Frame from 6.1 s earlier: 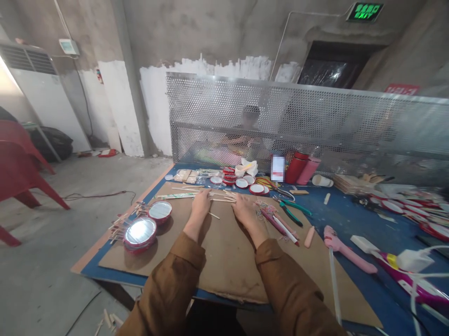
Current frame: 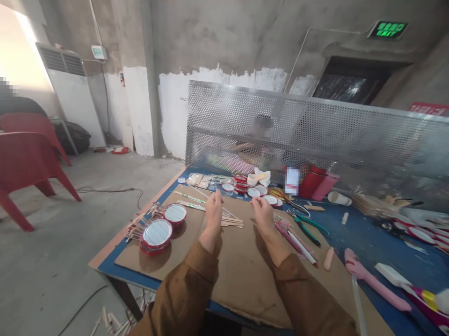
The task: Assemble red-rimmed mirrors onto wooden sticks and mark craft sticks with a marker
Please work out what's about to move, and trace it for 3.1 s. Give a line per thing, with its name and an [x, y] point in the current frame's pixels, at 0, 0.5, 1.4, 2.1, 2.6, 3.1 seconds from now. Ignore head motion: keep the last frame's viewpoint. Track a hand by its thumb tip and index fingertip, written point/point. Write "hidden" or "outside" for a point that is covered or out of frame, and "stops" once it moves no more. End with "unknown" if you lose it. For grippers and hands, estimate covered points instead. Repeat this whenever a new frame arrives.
small red-rimmed round mirror: [228, 187] [228, 187] [240, 191] [255, 212] [249, 221] [247, 235]
left hand: [217, 189]/[220, 203] [221, 192]/[219, 203] [240, 198]/[238, 208] [255, 213]/[251, 214] [249, 215]/[249, 215] [246, 228]/[250, 227]
right hand: [253, 198]/[249, 200] [230, 192]/[233, 192] [242, 189]/[241, 188] [249, 224]/[245, 225] [260, 215]/[262, 213] [224, 186]/[227, 182]

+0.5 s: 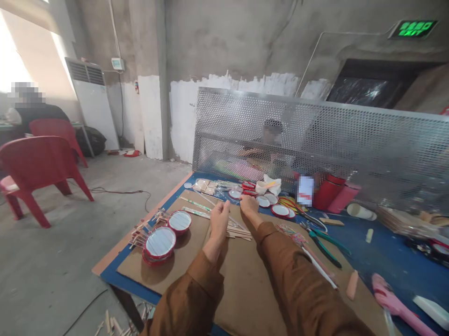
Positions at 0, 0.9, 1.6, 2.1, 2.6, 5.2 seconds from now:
small red-rimmed round mirror: [235, 194] [248, 199] [265, 225] [258, 234] [256, 249] [257, 243]
left hand: [228, 201]/[226, 212] [248, 208]/[246, 219] [265, 226]/[260, 226] [258, 227]/[259, 227] [254, 241]/[259, 240] [261, 239]/[262, 240]
right hand: [238, 200]/[241, 200] [250, 197]/[249, 197] [258, 238]/[254, 238] [271, 228]/[273, 226] [232, 193]/[234, 189] [268, 226]/[271, 236]

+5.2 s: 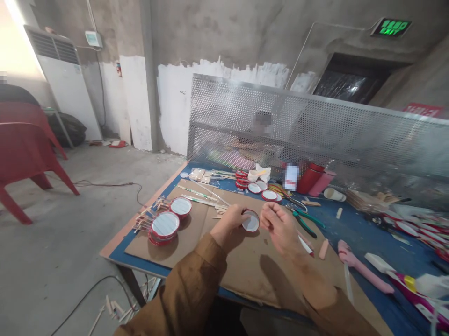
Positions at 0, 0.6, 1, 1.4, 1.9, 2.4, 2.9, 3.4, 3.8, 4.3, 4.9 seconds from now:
small red-rimmed round mirror: [250, 221] [249, 215] [250, 209] [238, 200] [248, 215] [253, 222] [252, 222] [258, 222] [252, 216] [247, 210] [244, 202]
left hand: [254, 218]/[254, 219] [247, 212]/[248, 213] [249, 205]/[249, 201] [238, 197]/[236, 195] [245, 207]/[244, 207] [253, 214]/[252, 211] [255, 214]/[249, 213] [257, 214]/[252, 215] [246, 207]/[246, 209] [238, 203]/[241, 203] [235, 196]/[236, 196]
right hand: [262, 205]/[263, 213] [236, 232]/[236, 243] outside [298, 238]/[297, 247] [268, 209]/[268, 212] [263, 205]/[261, 211] [253, 210]/[253, 214] [262, 204]/[263, 207] [260, 209]/[258, 213] [248, 219]/[247, 226] [242, 215]/[238, 218]

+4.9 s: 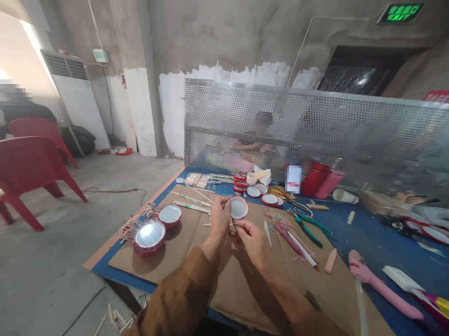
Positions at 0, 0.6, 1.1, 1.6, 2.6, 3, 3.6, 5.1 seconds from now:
small red-rimmed round mirror: [238, 208] [237, 211] [244, 220] [245, 216] [245, 216] [242, 217] [248, 220] [245, 226]
left hand: [229, 202]/[230, 202] [233, 202]/[231, 204] [243, 209]/[239, 206] [242, 207]/[242, 210] [240, 210]/[238, 209] [241, 209]/[240, 207] [250, 221]/[244, 218] [246, 223]/[242, 221]
right hand: [234, 224]/[231, 226] [254, 210]/[252, 214] [241, 215]/[240, 215] [242, 215]/[241, 211] [245, 216]/[242, 214] [244, 214]/[241, 212] [249, 215]/[247, 216] [250, 218]/[251, 210]

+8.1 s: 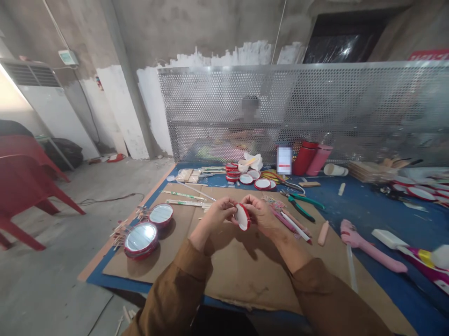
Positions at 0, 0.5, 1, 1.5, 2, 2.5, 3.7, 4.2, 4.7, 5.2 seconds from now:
left hand: [241, 211]/[237, 207] [239, 210]/[240, 208] [241, 209]/[242, 207] [241, 210]/[243, 207] [242, 211]/[244, 209] [241, 209]/[241, 205] [235, 208]/[238, 209] [232, 206]/[234, 207] [234, 208]/[236, 209] [235, 209]/[238, 210]
right hand: [238, 203]/[242, 207] [243, 204]/[242, 205] [246, 197]/[247, 199] [247, 198]/[249, 198] [248, 196]/[251, 197] [244, 201]/[247, 201] [244, 203]/[244, 209] [272, 209]/[267, 212] [272, 215]/[267, 217] [256, 200]/[255, 203]

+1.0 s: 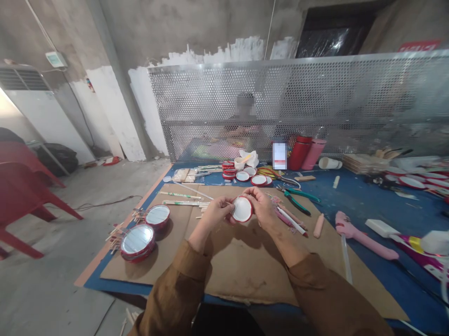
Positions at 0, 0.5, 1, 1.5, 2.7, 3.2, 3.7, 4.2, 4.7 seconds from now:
small red-rimmed round mirror: [242, 209] [244, 210] [244, 209] [243, 208] [237, 214] [234, 214] [236, 215] [236, 217] [240, 221]
right hand: [241, 194]/[244, 196] [243, 195]/[245, 195] [243, 193]/[247, 194] [240, 198]/[244, 198] [241, 200]/[241, 206] [269, 205]/[264, 208] [268, 211]/[264, 213] [252, 196]/[251, 200] [236, 205]/[239, 206]

